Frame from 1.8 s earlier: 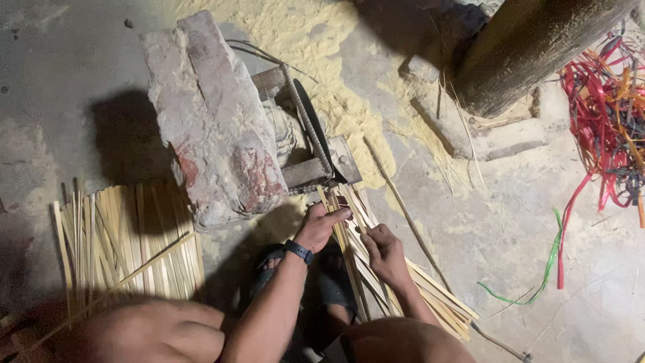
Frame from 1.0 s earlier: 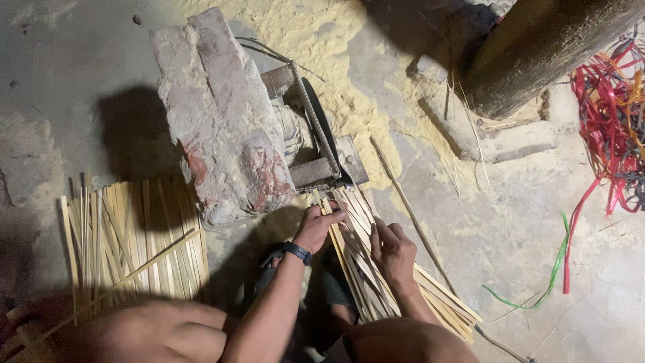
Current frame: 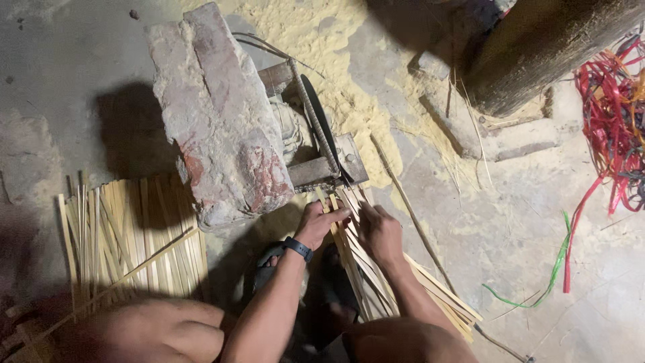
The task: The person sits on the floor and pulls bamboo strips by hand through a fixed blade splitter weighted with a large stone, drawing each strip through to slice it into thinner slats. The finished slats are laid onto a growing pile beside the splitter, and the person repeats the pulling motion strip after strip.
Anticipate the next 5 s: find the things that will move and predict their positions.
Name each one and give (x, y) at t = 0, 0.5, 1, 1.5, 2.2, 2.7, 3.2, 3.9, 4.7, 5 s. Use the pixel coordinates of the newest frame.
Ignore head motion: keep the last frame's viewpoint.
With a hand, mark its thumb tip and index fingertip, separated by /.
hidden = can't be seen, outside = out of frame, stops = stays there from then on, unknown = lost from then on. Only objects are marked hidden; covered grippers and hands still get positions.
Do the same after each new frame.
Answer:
bundle of bamboo strips: (403, 268) (403, 268) (403, 268) (403, 268) (403, 268) (403, 268) (403, 268) (395, 266) (400, 289) (411, 295)
left hand: (345, 213)/(345, 205) (345, 214)/(349, 207) (353, 209)/(352, 206) (344, 219)/(345, 216) (344, 236)/(350, 226) (351, 206)/(347, 200) (333, 206)/(334, 206) (390, 278)/(411, 257) (377, 301)/(396, 280) (389, 296)/(403, 275)
right hand: (363, 217)/(360, 205) (362, 215)/(359, 209) (368, 243)/(366, 234) (360, 213)/(360, 210) (358, 209)/(357, 195) (371, 243)/(370, 239) (351, 206)/(352, 197) (395, 313)/(381, 311) (422, 314)/(415, 309) (440, 308)/(430, 298)

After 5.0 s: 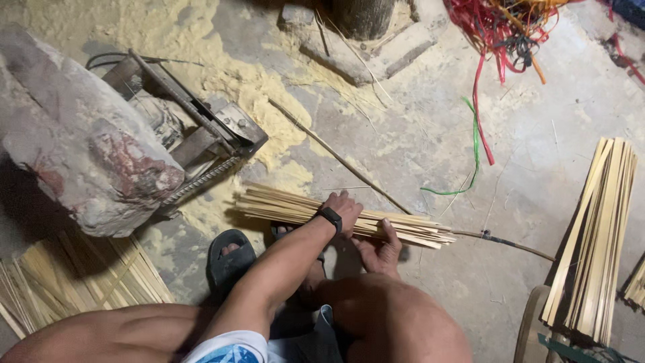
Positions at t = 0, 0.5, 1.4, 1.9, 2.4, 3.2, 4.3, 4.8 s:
bundle of bamboo strips: (341, 217) (449, 125) (336, 225) (290, 224) (279, 213) (291, 212) stops
single bamboo strip: hidden hidden hidden hidden (300, 197) (294, 187) (323, 182) (323, 182)
left hand: (347, 235)/(353, 212) (389, 167)/(381, 121) (299, 188)/(297, 150) (278, 185)/(283, 180) (273, 183)/(274, 178) (270, 175)/(276, 172) (276, 174)/(279, 172) (275, 177)/(285, 174)
right hand: (386, 222)/(377, 219) (392, 145)/(419, 111) (337, 223)/(334, 202) (306, 204)/(304, 201) (299, 198)/(300, 201) (269, 171)/(270, 160) (293, 183)/(289, 182) (302, 176)/(299, 170)

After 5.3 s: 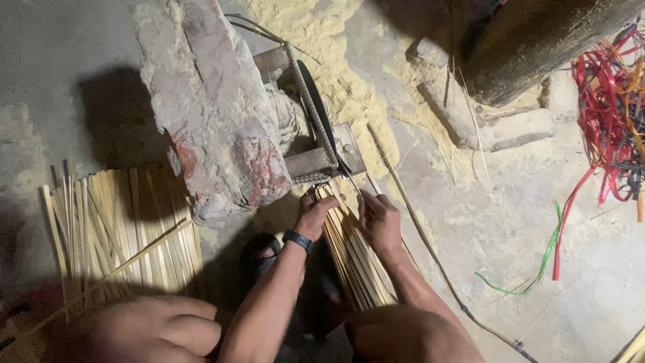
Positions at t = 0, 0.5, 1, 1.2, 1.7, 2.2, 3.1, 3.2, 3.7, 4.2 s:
bundle of bamboo strips: (357, 252) (356, 252) (355, 253) (356, 253) (356, 253) (355, 254) (356, 253) (356, 252) (343, 262) (339, 263)
left hand: (339, 202)/(343, 197) (336, 199)/(336, 192) (336, 201)/(337, 196) (339, 201)/(338, 196) (340, 203)/(339, 197) (338, 201)/(342, 197) (341, 201)/(344, 200) (340, 200)/(344, 199) (312, 217)/(311, 201) (313, 222)/(313, 204)
right hand: (361, 198)/(361, 191) (353, 191)/(368, 201) (377, 225)/(375, 220) (362, 204)/(361, 200) (368, 230)/(369, 219) (354, 193)/(352, 185) (369, 223)/(368, 217) (368, 218)/(369, 212) (368, 215)/(366, 206) (340, 226)/(340, 226)

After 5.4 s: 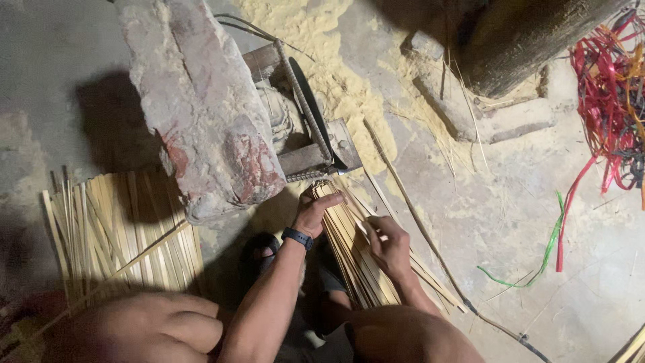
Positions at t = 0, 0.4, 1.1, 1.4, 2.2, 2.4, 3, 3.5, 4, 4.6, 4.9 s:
right hand: (365, 224)/(365, 219) (357, 198)/(357, 195) (373, 229)/(367, 222) (359, 202)/(357, 200) (368, 220)/(365, 212) (365, 214)/(363, 208) (367, 222)/(373, 206) (364, 225)/(364, 219) (348, 188)/(348, 179) (365, 221)/(363, 216) (356, 198)/(353, 193)

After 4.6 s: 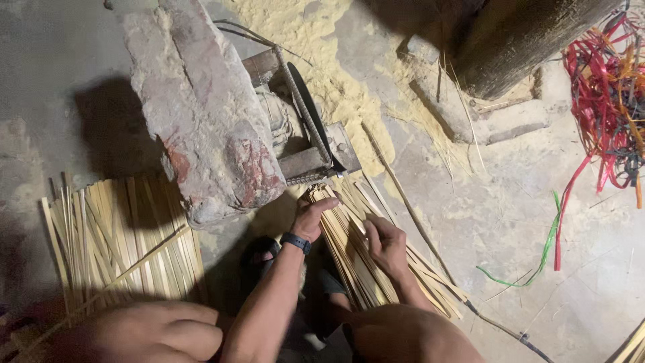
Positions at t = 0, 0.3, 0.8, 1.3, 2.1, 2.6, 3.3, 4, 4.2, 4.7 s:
right hand: (365, 223)/(363, 218) (356, 200)/(352, 195) (368, 226)/(371, 213) (347, 198)/(348, 186) (358, 231)/(358, 226) (369, 229)/(366, 219) (359, 219)/(358, 210) (367, 222)/(374, 206) (361, 229)/(356, 227) (364, 215)/(361, 206)

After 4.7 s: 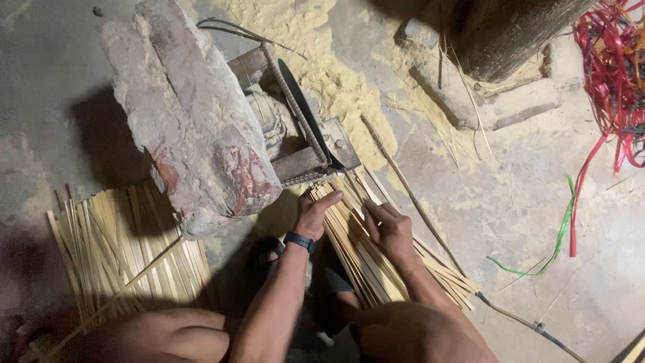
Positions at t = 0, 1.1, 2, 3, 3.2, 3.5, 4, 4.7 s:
left hand: (339, 195)/(338, 191) (338, 195)/(338, 191) (342, 198)/(341, 193) (341, 195)/(340, 192) (344, 195)/(345, 190) (342, 197)/(325, 194) (344, 197)/(345, 192) (343, 193)/(343, 196)
right hand: (366, 211)/(363, 202) (347, 193)/(348, 182) (361, 202)/(360, 194) (358, 196)/(354, 185) (374, 225)/(373, 212) (358, 203)/(357, 193) (367, 225)/(365, 216) (375, 226)/(374, 204)

